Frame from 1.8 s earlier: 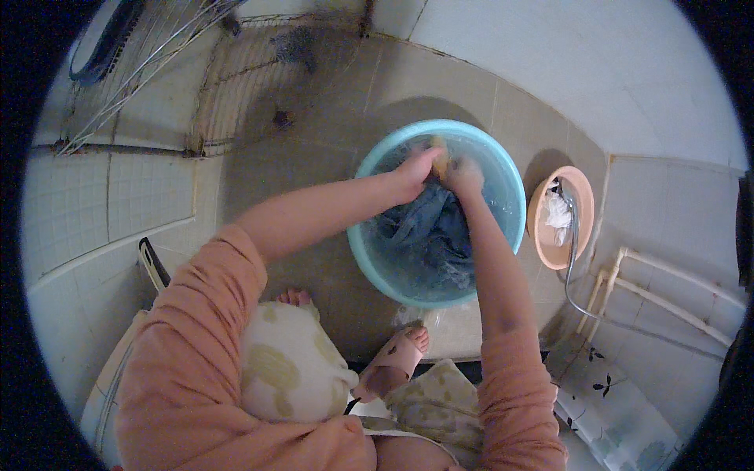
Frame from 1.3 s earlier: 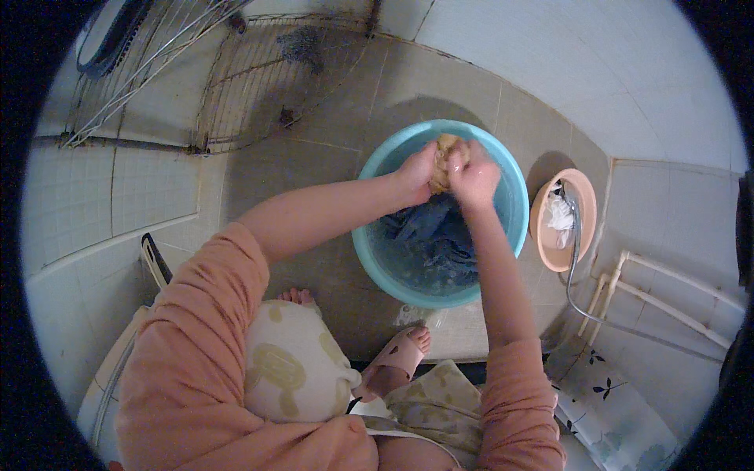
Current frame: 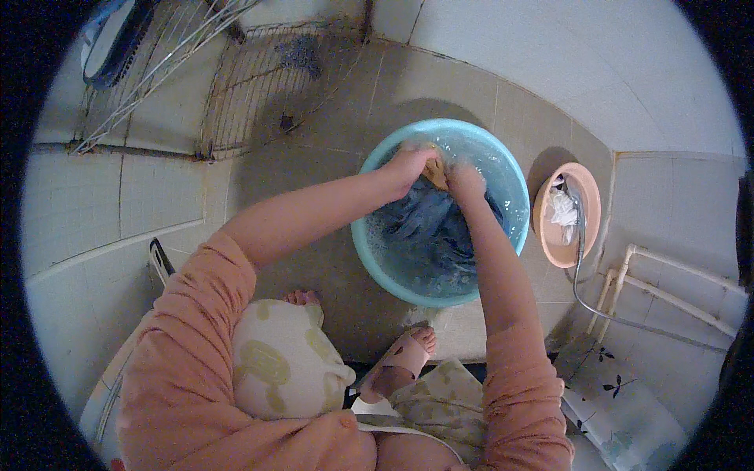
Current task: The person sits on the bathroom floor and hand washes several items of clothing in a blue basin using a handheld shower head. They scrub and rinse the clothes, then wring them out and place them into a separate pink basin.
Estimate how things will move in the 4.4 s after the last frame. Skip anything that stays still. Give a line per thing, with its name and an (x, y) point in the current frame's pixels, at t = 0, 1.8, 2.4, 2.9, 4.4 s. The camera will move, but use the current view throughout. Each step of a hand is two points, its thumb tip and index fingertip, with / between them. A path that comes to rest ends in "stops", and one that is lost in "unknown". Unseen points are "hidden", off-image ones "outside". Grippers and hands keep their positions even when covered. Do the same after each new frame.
small tan garment: (435, 171) (508, 280) (505, 291) (565, 245) (565, 245)
blue jeans: (434, 226) (491, 249) (459, 227) (457, 225) (446, 243)
left hand: (436, 147)/(437, 149) (468, 223)/(457, 192) (426, 181)/(417, 167) (410, 208)/(422, 176) (390, 164)/(400, 137)
right hand: (446, 162)/(455, 165) (509, 257)/(509, 249) (530, 269)/(520, 281) (534, 242)/(533, 233) (470, 268)/(478, 266)

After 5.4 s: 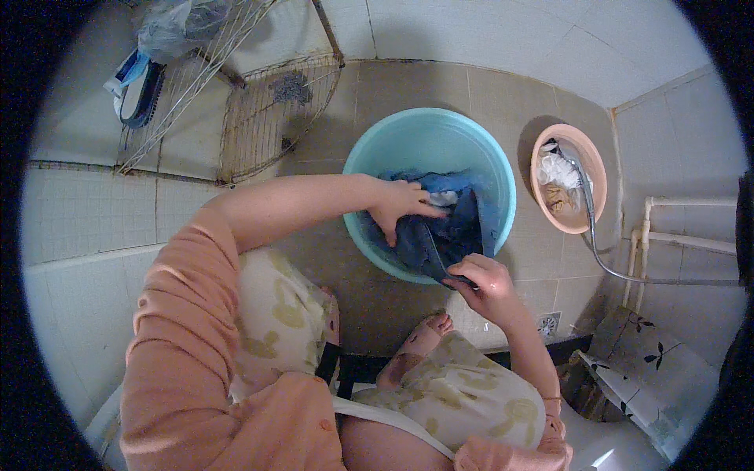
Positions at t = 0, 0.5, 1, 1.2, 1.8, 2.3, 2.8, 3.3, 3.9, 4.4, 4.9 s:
blue jeans: (438, 224) (444, 217) (418, 207) (433, 190) (424, 188) (427, 185) (421, 200) (519, 10) (440, 177) (424, 190) (428, 184)
left hand: (392, 242)/(432, 222) (417, 267)/(424, 259) (338, 162)/(347, 153) (362, 133)/(364, 123) (358, 147)/(359, 123) (369, 153)/(371, 139) (471, 91)/(462, 89) unknown
right hand: (453, 278)/(456, 269) (489, 220)/(477, 204) (497, 243)/(501, 226) (522, 204)/(528, 192) (505, 200)/(497, 174) (504, 214)/(503, 192) (492, 146)/(518, 157) unknown

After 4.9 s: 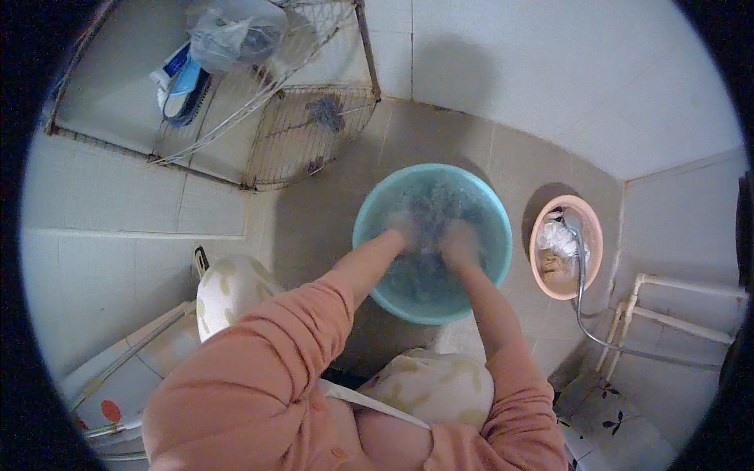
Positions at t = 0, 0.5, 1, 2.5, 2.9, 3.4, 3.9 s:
blue jeans: (432, 230) (498, 239) (481, 237) (430, 235) (492, 239) (511, 233) (439, 230)
left hand: (423, 236)/(421, 214) (498, 197)/(482, 177) (464, 161)/(447, 151) (415, 219)/(418, 202) (459, 186)/(452, 166) (486, 148)/(472, 117) (437, 237)/(447, 201)
right hand: (444, 235)/(449, 224) (568, 208)/(557, 197) (560, 197)/(547, 185) (444, 225)/(449, 213) (590, 195)/(568, 179) (676, 159)/(632, 147) (442, 244)/(459, 214)

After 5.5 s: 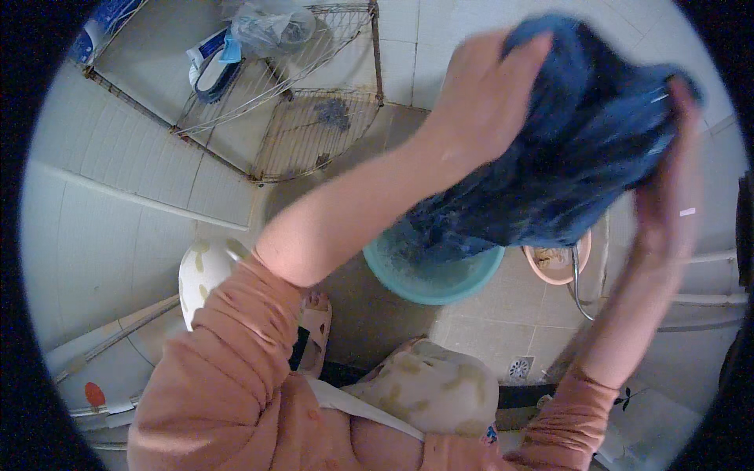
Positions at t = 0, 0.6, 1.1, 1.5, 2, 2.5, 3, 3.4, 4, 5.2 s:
blue jeans: (554, 147) (476, 203) (432, 222) (422, 250) (431, 217) (540, 143) (486, 175) (439, 210) (421, 239) (561, 140)
left hand: (535, 66)/(529, 57) (472, 155)/(468, 149) (427, 230)/(435, 198) (430, 240)/(434, 217) (438, 188)/(432, 184) (532, 46)/(521, 48) (470, 115)/(460, 127) (442, 204)/(443, 178) (435, 220)/(438, 207) outside
right hand: (672, 92)/(634, 87) (514, 177)/(513, 173) (427, 238)/(444, 208) (429, 247)/(435, 232) (453, 200)/(466, 199) (642, 65)/(598, 63) (533, 130)/(513, 146) (448, 214)/(461, 191) (438, 223)/(448, 213) unknown

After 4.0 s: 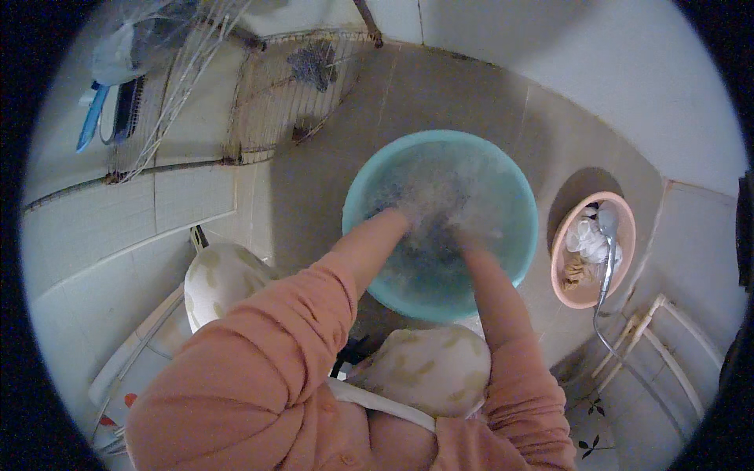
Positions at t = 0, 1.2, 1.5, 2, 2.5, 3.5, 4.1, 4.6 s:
blue jeans: (428, 226) outside (464, 252) (440, 210) (436, 238) outside (445, 210) (432, 246)

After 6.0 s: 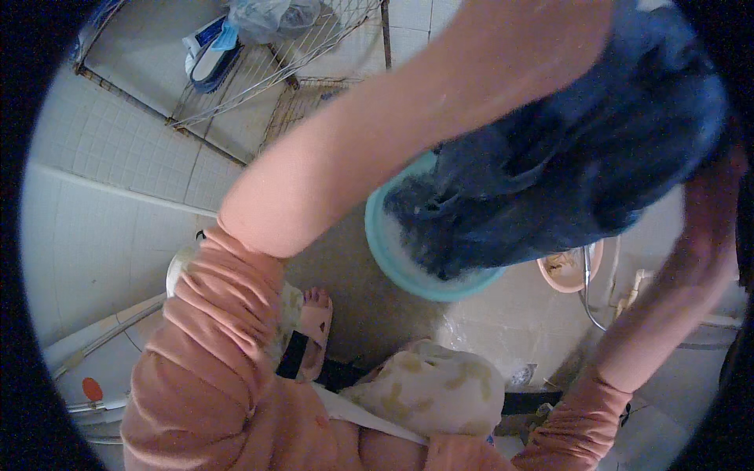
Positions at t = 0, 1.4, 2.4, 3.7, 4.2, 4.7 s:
blue jeans: (571, 165) (433, 238) (554, 170) (431, 246) (475, 207) (558, 181)
left hand: (603, 7)/(572, 0) (438, 202)/(434, 193) outside/(557, 15) (444, 201)/(441, 190) (493, 143)/(484, 143) (617, 25)/(579, 8)

